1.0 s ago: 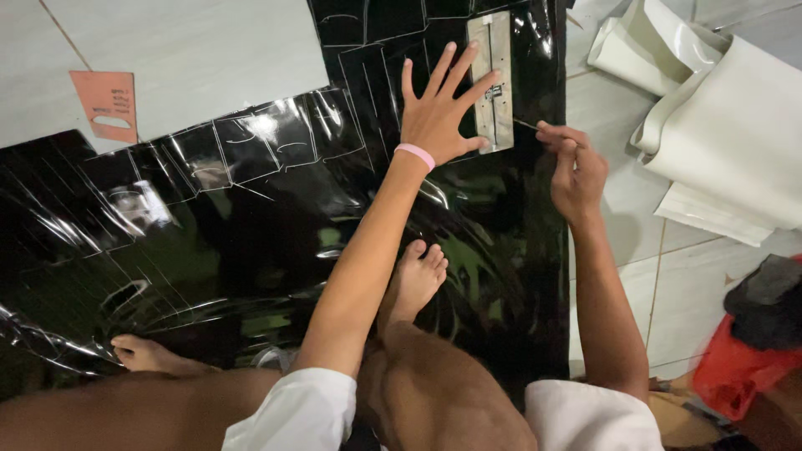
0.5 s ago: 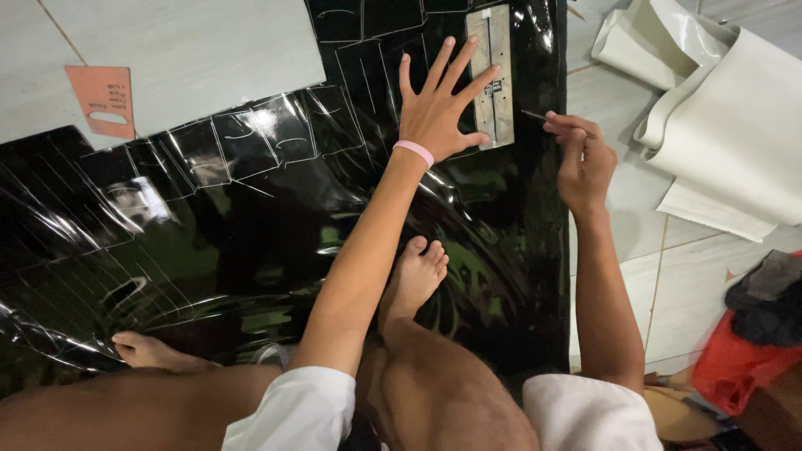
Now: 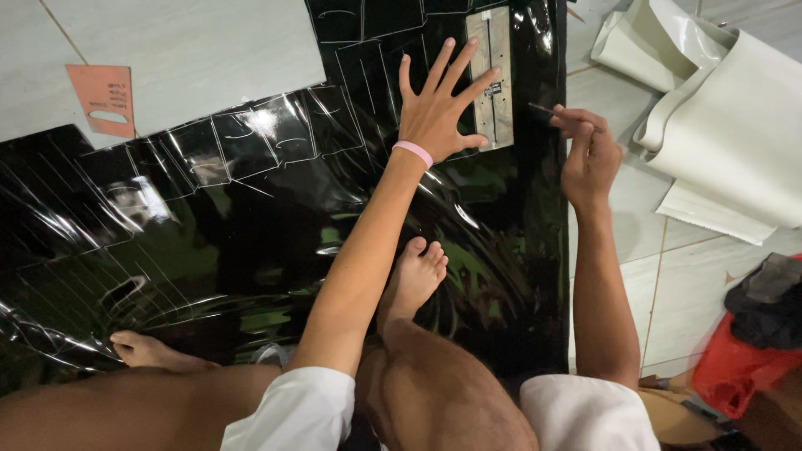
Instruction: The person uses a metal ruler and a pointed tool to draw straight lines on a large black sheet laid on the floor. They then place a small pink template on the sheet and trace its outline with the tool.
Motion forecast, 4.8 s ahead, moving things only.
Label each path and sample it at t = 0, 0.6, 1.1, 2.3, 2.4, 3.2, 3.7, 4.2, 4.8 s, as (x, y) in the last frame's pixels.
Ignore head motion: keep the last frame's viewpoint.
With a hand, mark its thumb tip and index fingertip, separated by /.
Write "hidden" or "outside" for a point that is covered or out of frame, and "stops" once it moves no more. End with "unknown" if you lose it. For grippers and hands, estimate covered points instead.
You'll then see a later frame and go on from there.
flat metal ruler: (490, 79) (491, 82) (491, 83) (497, 88) (494, 91) (141, 96) hidden hidden outside
thin pointed tool: (543, 110) (500, 23) (538, 1) hidden hidden hidden hidden hidden hidden
left hand: (486, 150)/(500, 72) (486, 153)/(500, 75) (486, 153)/(499, 75) (488, 152)/(484, 54) (487, 150)/(485, 53) (153, 113)/(137, 100) (179, 175)/(164, 165) (193, 222)/(168, 203) (235, 213)/(219, 194)
right hand: (585, 117)/(569, 112) (530, 30)/(514, 26) (551, 15)/(537, 13) (528, 68)/(515, 55) (524, 112)/(510, 98) (407, 252)/(402, 250) (359, 290)/(353, 284) (332, 283)/(328, 279) (505, 180)/(536, 175)

